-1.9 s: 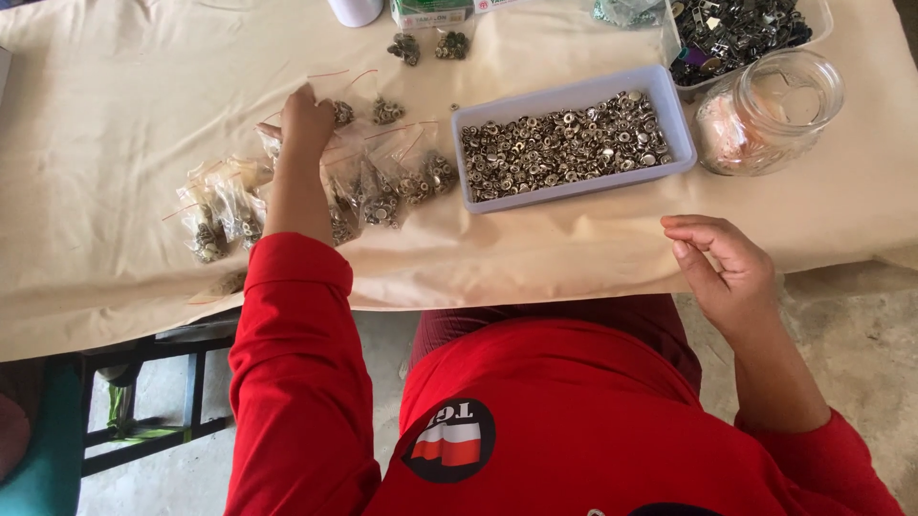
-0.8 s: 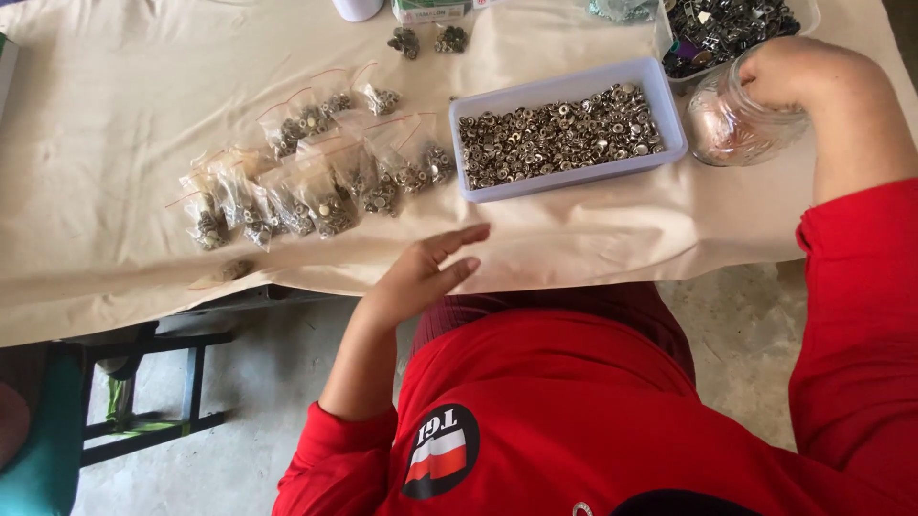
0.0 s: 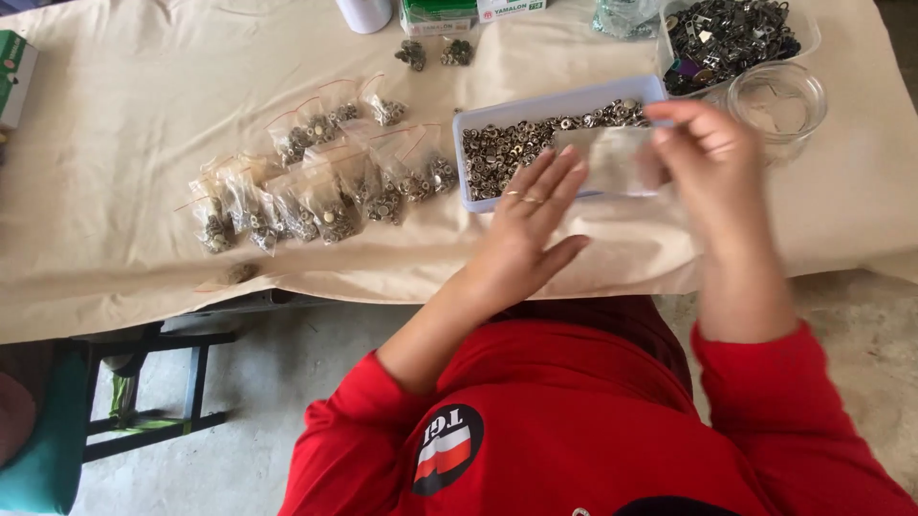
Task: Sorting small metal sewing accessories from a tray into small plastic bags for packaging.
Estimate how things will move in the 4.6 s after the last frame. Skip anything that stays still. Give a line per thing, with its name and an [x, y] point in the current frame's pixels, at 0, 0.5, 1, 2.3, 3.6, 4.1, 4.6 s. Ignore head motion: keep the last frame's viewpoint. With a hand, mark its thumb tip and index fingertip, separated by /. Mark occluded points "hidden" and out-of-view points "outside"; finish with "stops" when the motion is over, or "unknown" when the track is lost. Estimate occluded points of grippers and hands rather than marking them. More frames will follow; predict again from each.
small clear zip bag with red seal: [610, 161] [574, 163] [558, 164] [527, 214] [527, 113] [538, 115] [537, 110]
handful of metal snaps: hidden hidden hidden hidden [592, 128] [599, 101] [605, 111]
left hand: [588, 235]/[581, 170] [553, 168]/[563, 160] [561, 167]/[553, 159] [537, 223]/[561, 182] [546, 120]/[528, 78] [556, 120]/[543, 86] [554, 117]/[540, 81]
right hand: [656, 132]/[648, 111] [603, 155]/[601, 132] [565, 171]/[562, 158] [552, 204]/[537, 214] [573, 137]/[575, 126] [589, 103]/[586, 89] [593, 109]/[590, 97]

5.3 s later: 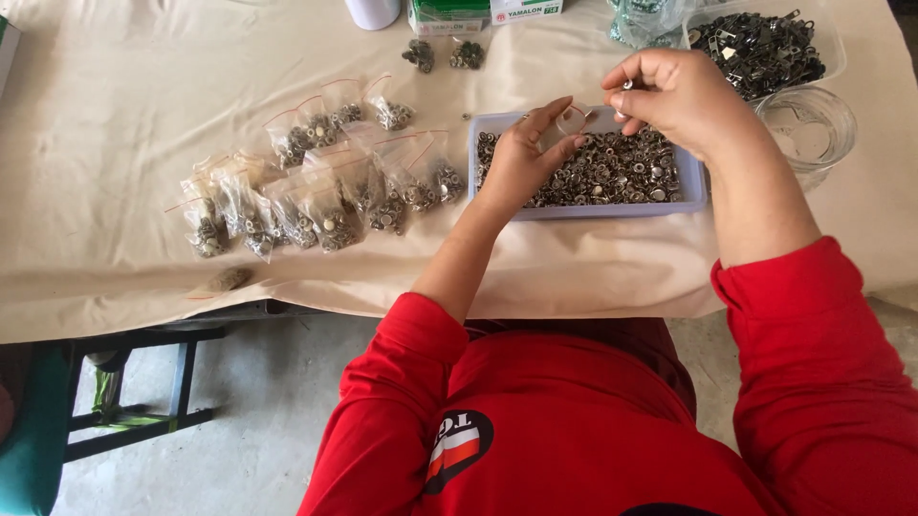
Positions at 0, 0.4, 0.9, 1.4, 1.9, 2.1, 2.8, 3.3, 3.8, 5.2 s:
handful of metal snaps: [625, 90] [612, 96] [605, 108] [591, 106] [590, 107] [593, 110] [599, 102] [603, 99] [596, 97] hidden
right hand: [613, 102]/[604, 89] [597, 107]/[586, 104] [599, 105]/[586, 102] [596, 103]/[579, 95] [594, 105]/[579, 99] [599, 108]/[581, 101] [590, 115]/[579, 104] [592, 121]/[575, 102] [590, 107]/[577, 104] [588, 196]/[578, 163]

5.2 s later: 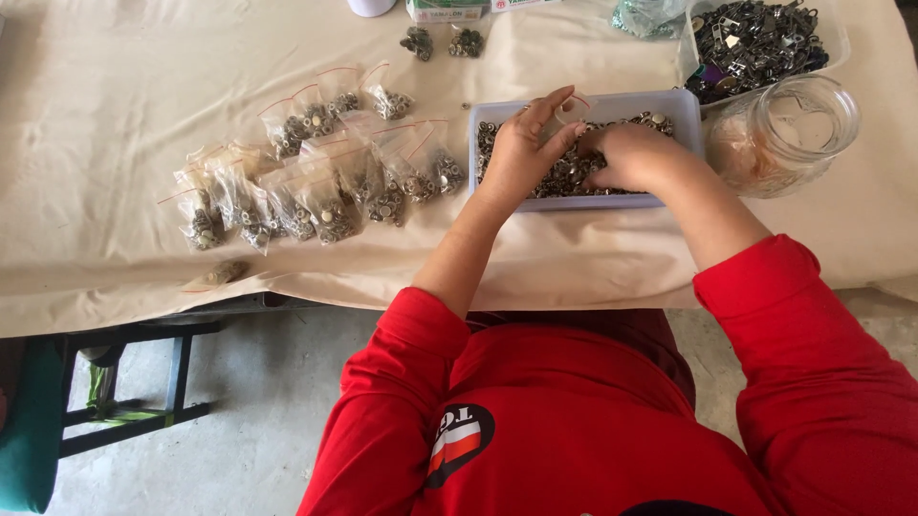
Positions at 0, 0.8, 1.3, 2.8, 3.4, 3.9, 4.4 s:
handful of metal snaps: hidden [611, 90] [608, 88] [595, 99] [592, 96] [590, 95] [625, 81]
right hand: [589, 188]/[579, 155] [606, 95]/[595, 88] [604, 91]/[589, 76] [595, 96]/[579, 90] [590, 92]/[575, 85] [595, 96]/[575, 86] [614, 70]/[605, 52]

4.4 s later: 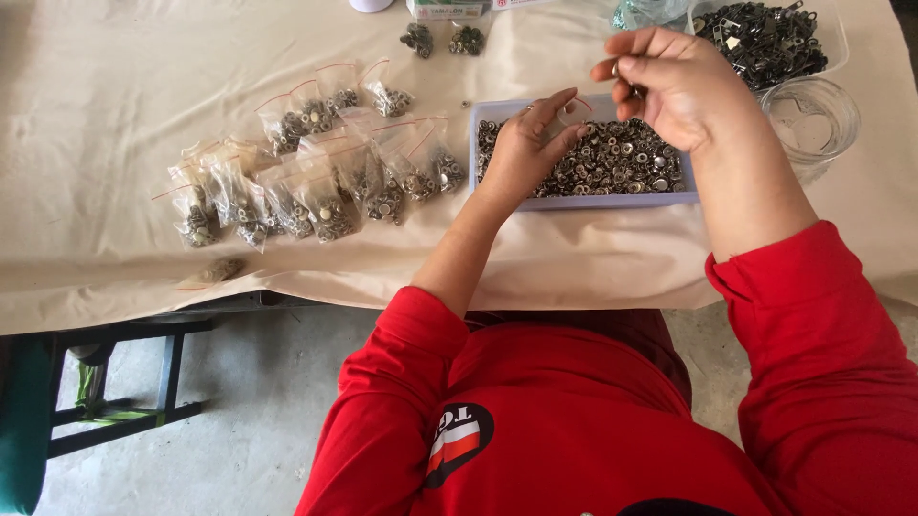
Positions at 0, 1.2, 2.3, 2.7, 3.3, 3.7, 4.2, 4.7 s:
handful of metal snaps: [628, 80] [603, 95] hidden hidden hidden hidden hidden hidden
handful of metal snaps: hidden hidden hidden [621, 126] [619, 101] [608, 94] stops
right hand: [618, 69]/[609, 51] [616, 94]/[581, 69] [642, 144]/[660, 139] [608, 143]/[604, 137] [613, 101]/[606, 90] [595, 108]/[581, 88] [597, 104]/[584, 86] [597, 94]/[592, 80]

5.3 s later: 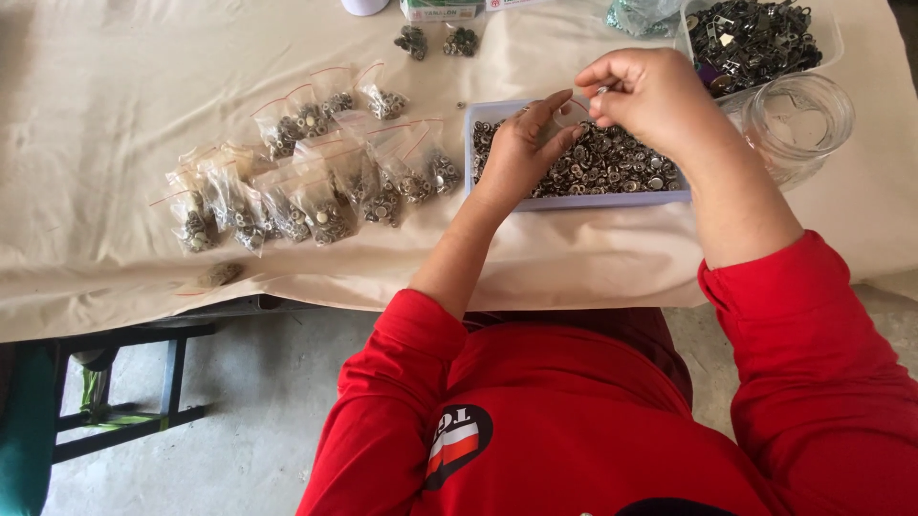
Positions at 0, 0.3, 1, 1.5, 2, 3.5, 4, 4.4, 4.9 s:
handful of metal snaps: hidden hidden hidden hidden [618, 93] [598, 88] [601, 86] [600, 86] [587, 98]
right hand: [593, 106]/[577, 83] [577, 105]/[572, 88] [605, 86]/[589, 83] [582, 166]/[574, 158] [606, 102]/[602, 89] [583, 92]/[576, 85] [590, 94]/[573, 81] [590, 99]/[580, 79] [583, 109]/[572, 86]

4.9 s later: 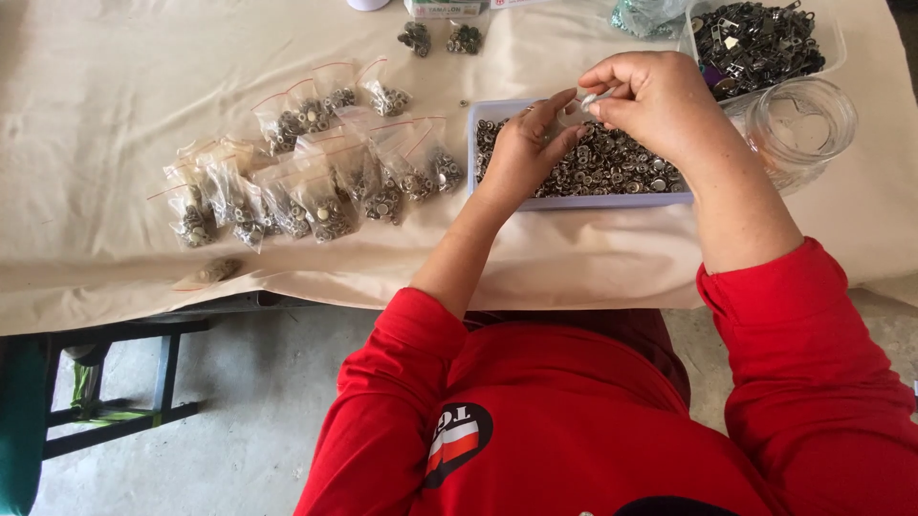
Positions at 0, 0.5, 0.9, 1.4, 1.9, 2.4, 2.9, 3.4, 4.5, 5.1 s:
small clear zip bag with red seal: [567, 118] [567, 116] [566, 111] [566, 112] [565, 116] [569, 119] [569, 117] [569, 117] [570, 116] [542, 97]
handful of metal snaps: hidden hidden hidden hidden [629, 101] [616, 87] [604, 86] [604, 83] [591, 96] hidden
left hand: [580, 131]/[574, 92] [582, 131]/[574, 92] [576, 125]/[568, 88] [578, 127]/[569, 88] [578, 127]/[571, 90] [582, 129]/[576, 95] [584, 131]/[577, 93] [584, 132]/[577, 95] [584, 131]/[576, 93] [554, 111]/[537, 71]
right hand: [591, 109]/[581, 85] [593, 87]/[585, 82] [579, 187]/[565, 172] [588, 175]/[574, 172] [624, 111]/[623, 103] [607, 96]/[611, 90] [596, 94]/[600, 92] [597, 89]/[598, 89] [589, 99]/[587, 91] [552, 179]/[533, 172]

